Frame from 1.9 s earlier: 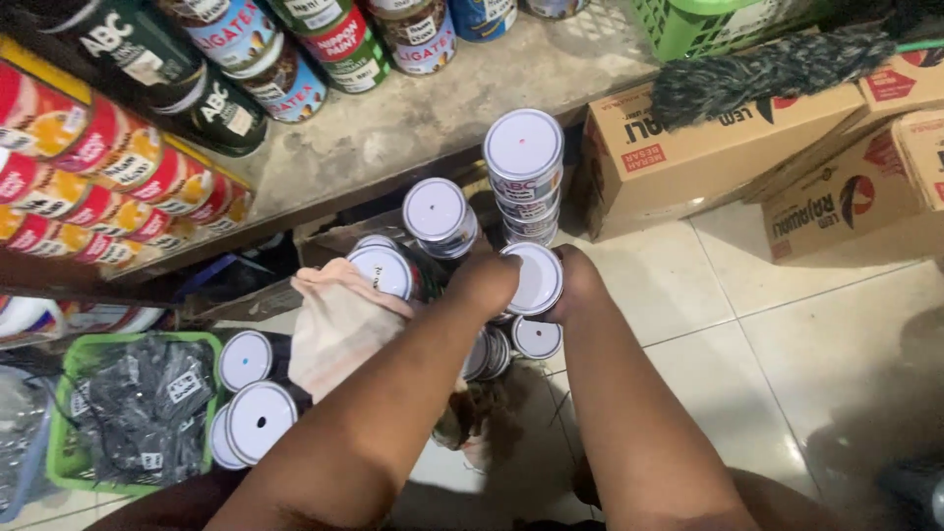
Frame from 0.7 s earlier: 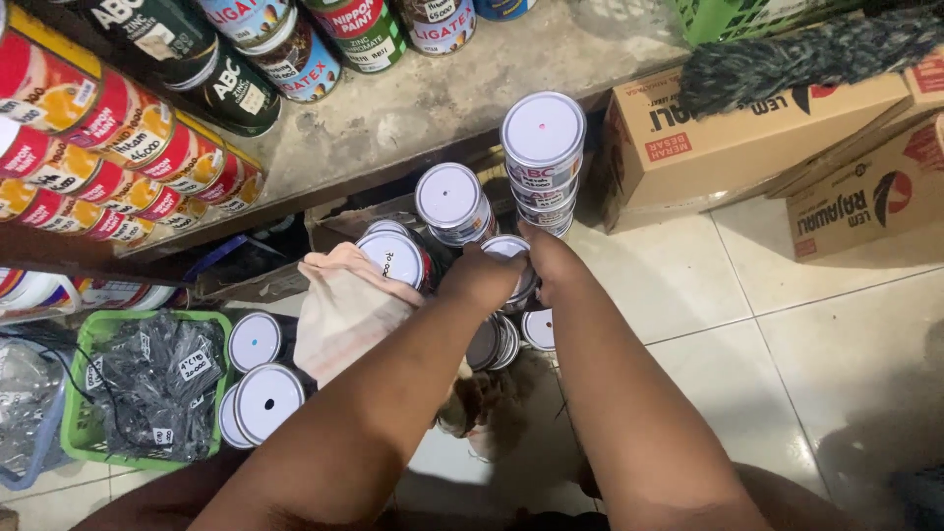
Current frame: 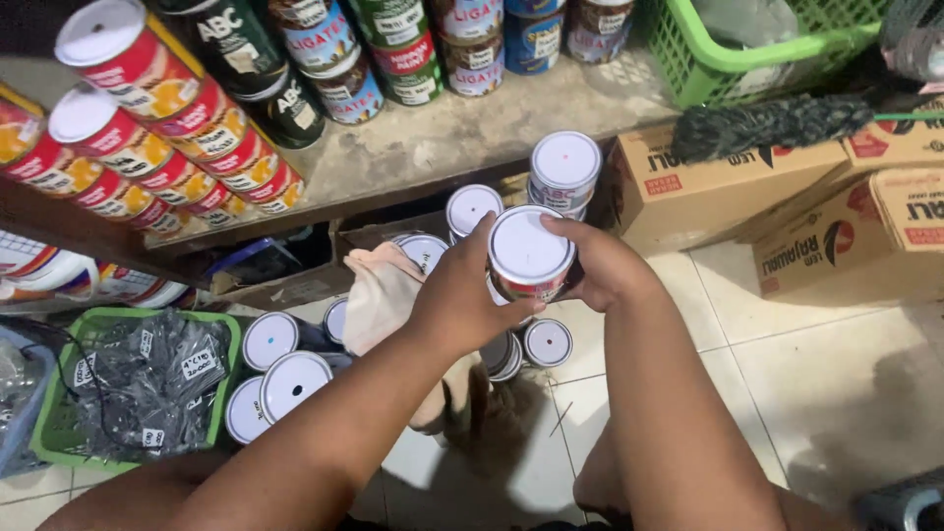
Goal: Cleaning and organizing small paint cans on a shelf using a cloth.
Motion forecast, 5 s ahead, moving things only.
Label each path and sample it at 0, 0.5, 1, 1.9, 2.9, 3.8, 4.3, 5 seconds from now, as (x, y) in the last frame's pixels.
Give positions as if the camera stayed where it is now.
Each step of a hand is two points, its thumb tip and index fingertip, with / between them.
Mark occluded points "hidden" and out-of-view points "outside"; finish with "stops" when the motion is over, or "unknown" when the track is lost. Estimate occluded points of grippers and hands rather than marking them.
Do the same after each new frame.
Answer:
red and yellow Nippon Paint can labeled Hitam: (531, 255) (456, 271) (323, 305) (275, 274) (305, 286) (305, 280) (265, 294) (257, 302)
pale pink cloth: (386, 305) (386, 305) (386, 305) (396, 396) (319, 383) (283, 385) (301, 381) (281, 402)
left hand: (533, 307)/(487, 217) (460, 337)/(434, 256) (315, 330)/(305, 263) (250, 286)/(256, 224) (285, 313)/(272, 234) (257, 271)/(294, 266) (234, 308)/(242, 248) (241, 303)/(251, 264)
right hand: (534, 210)/(534, 234) (482, 218)/(462, 229) (429, 246)/(437, 247) (402, 277)/(419, 285) (361, 300)/(344, 279) (310, 294)/(313, 283) (331, 304)/(338, 311) (272, 331)/(312, 253)

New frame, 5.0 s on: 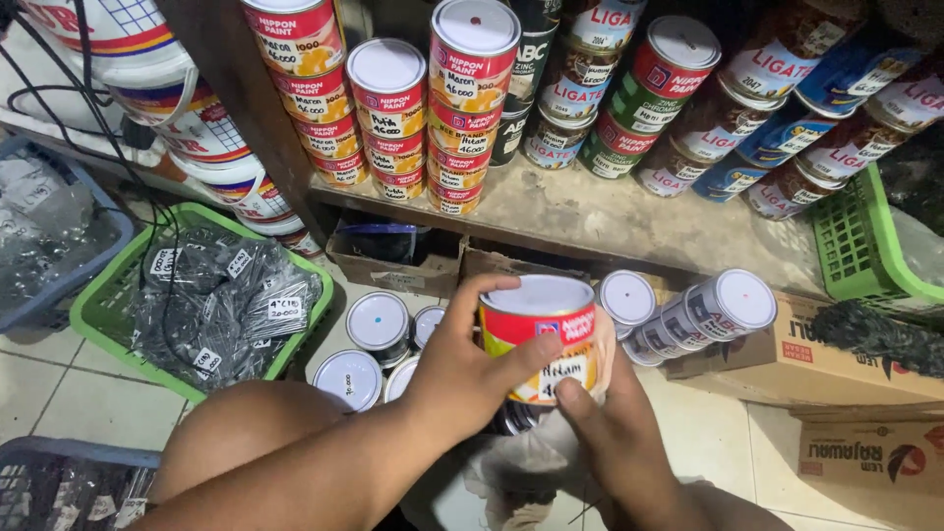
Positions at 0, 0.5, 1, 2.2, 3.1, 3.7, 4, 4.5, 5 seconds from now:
red and yellow Nippon Paint can labeled Hitam: (538, 338) (551, 347) (541, 338) (539, 354) (547, 368) (552, 372) (553, 373) (556, 388) (535, 434)
pale pink cloth: (546, 450) (554, 451) (565, 438) (563, 462) (570, 473) (574, 474) (575, 476) (591, 506) outside
left hand: (554, 342)/(521, 292) (554, 363)/(519, 274) (576, 391)/(502, 268) (558, 404)/(513, 271) (572, 414)/(557, 342) (564, 406)/(562, 363) (566, 405)/(564, 364) (571, 450)/(551, 360) (546, 501)/(525, 379)
right hand: (564, 379)/(572, 304) (609, 362)/(558, 341) (605, 358)/(604, 330) (596, 380)/(598, 360) (592, 375)/(590, 353) (593, 375)/(594, 371) (589, 375)/(591, 369) (605, 401)/(590, 376) (618, 487)/(605, 380)

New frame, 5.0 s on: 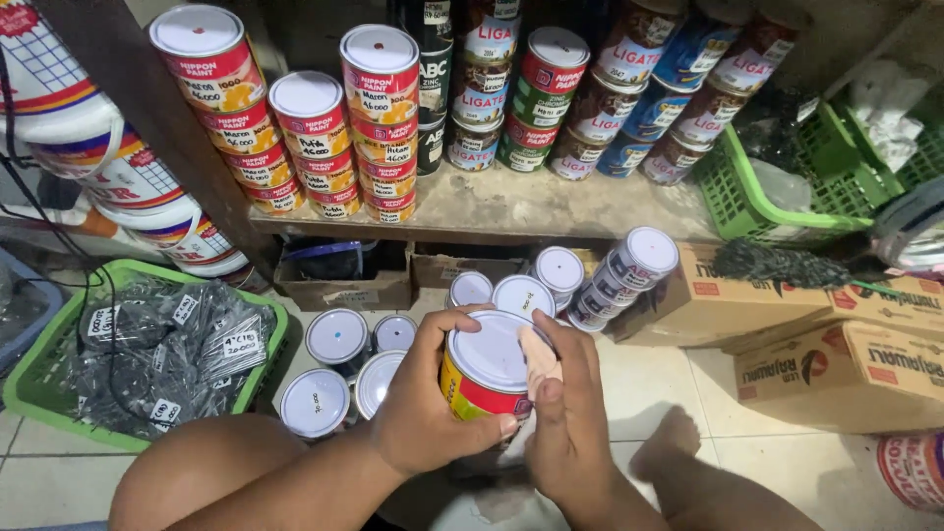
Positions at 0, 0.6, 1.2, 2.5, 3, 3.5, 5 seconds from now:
red and yellow Nippon Paint can labeled Hitam: (491, 372) (523, 394) (473, 365) (474, 370) (463, 378) (450, 376) (452, 368)
pale pink cloth: (531, 401) (537, 475) (483, 451) (475, 448) (474, 457) (465, 450) (439, 451)
left hand: (509, 422)/(475, 330) (550, 425)/(512, 312) (465, 348)/(437, 325) (453, 339)/(446, 309) (454, 354)/(442, 318) (436, 345)/(433, 328) (436, 361)/(446, 312)
right hand: (557, 383)/(540, 316) (591, 390)/(559, 337) (514, 360)/(528, 299) (516, 377)/(521, 366) (509, 379)/(523, 364) (497, 369)/(503, 347) (466, 418)/(473, 352)

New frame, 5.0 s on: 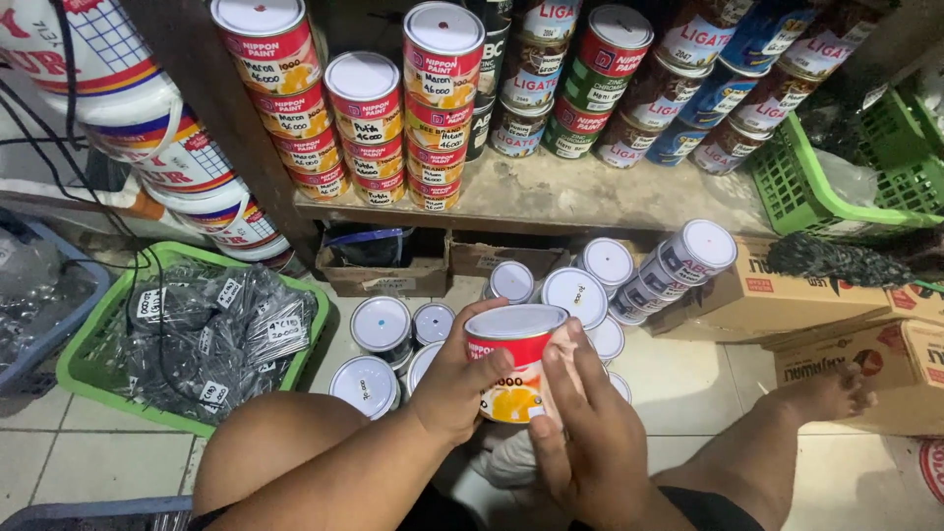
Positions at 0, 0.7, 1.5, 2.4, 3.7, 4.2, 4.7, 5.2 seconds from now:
red and yellow Nippon Paint can labeled Hitam: (516, 363) (514, 359) (518, 359) (515, 362) (540, 378) (533, 377) (531, 352) (545, 381)
pale pink cloth: (516, 450) (518, 445) (526, 439) (518, 448) (555, 456) (535, 465) (519, 456) (554, 456)
left hand: (505, 357)/(504, 305) (509, 355)/(503, 296) (515, 342)/(526, 318) (523, 353)/(520, 311) (530, 385)/(537, 309) (545, 410)/(535, 307) (544, 409)/(520, 291) (562, 439)/(553, 324)
right hand: (542, 418)/(549, 350) (528, 427)/(549, 351) (516, 416)/(556, 334) (533, 400)/(548, 332) (592, 395)/(579, 348) (584, 407)/(560, 350) (559, 399)/(542, 341) (565, 386)/(553, 372)

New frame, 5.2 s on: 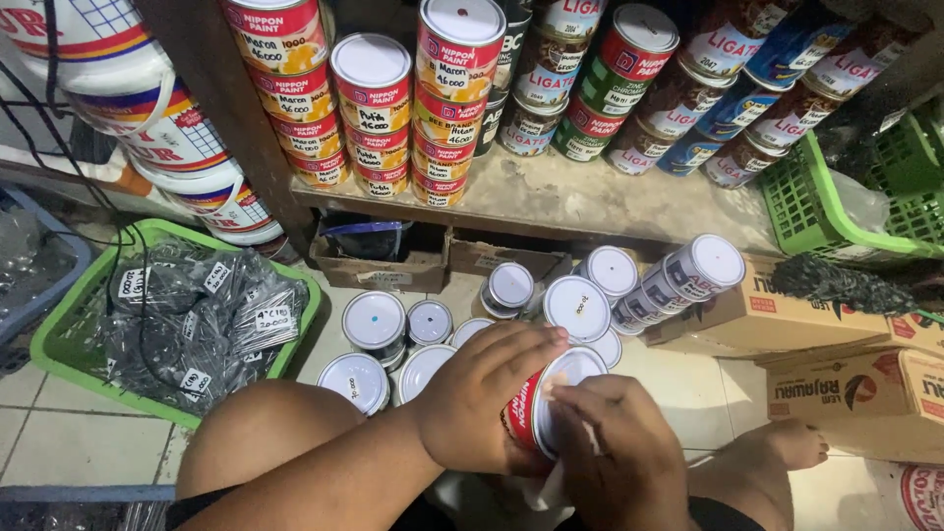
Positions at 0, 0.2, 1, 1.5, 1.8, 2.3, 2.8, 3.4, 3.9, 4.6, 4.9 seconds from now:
red and yellow Nippon Paint can labeled Hitam: (549, 404) (543, 409) (538, 411) (538, 418) (539, 423) (536, 418) (537, 416) (532, 425) stops
pale pink cloth: (553, 484) (561, 475) (559, 489) (572, 487) (581, 491) (579, 492) (573, 482) (566, 494) (566, 494) (562, 504) (555, 504)
left hand: (563, 466)/(561, 344) (559, 476)/(560, 349) (551, 478)/(560, 352) (540, 490)/(560, 354) (545, 495)/(565, 357) (536, 490)/(562, 354) (541, 486)/(561, 352) (530, 483)/(563, 359) (538, 495)/(561, 358) (511, 489)/(563, 365) (513, 486)/(561, 362)
right hand: (568, 410)/(557, 393) (579, 382)/(580, 373) (556, 421)/(548, 407) (567, 402)/(565, 391) (568, 410)/(572, 403) (560, 410)/(564, 410) (563, 403)/(562, 394) (547, 420)/(543, 408) (544, 417)/(545, 412) (539, 436)/(542, 426) (539, 433)/(541, 420)

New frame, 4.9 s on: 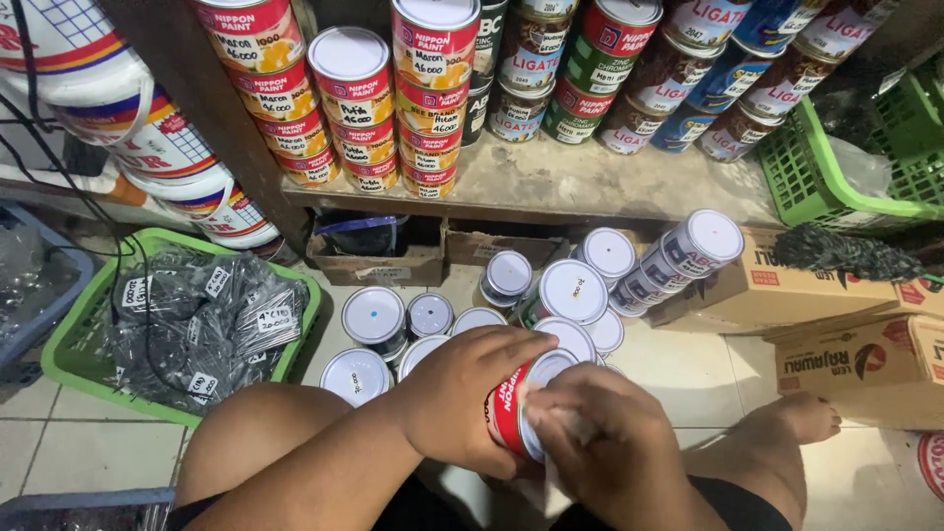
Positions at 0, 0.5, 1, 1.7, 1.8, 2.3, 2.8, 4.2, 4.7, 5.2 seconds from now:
red and yellow Nippon Paint can labeled Hitam: (524, 406) (524, 402) (521, 360) (530, 382) (532, 385) (513, 355) (518, 377) (503, 360) (509, 353) (535, 375)
pale pink cloth: (550, 484) (541, 491) (547, 447) (566, 447) (572, 448) (554, 439) (558, 428) (530, 424) (511, 438) (510, 455)
left hand: (511, 469)/(553, 344) (537, 482)/(537, 314) (545, 397)/(520, 315) (560, 436)/(532, 348) (559, 444)/(536, 353) (544, 401)/(493, 309) (516, 391)/(502, 305) (496, 348)/(488, 307) (499, 348)/(491, 300) (510, 366)/(511, 318)
right hand: (532, 415)/(534, 402) (543, 399)/(537, 385) (576, 378)/(572, 376) (588, 354)/(584, 354) (588, 349)/(587, 346) (580, 358)/(577, 358) (593, 360)/(584, 337) (487, 446)/(557, 315) (466, 466)/(547, 335) (520, 419)/(588, 296)

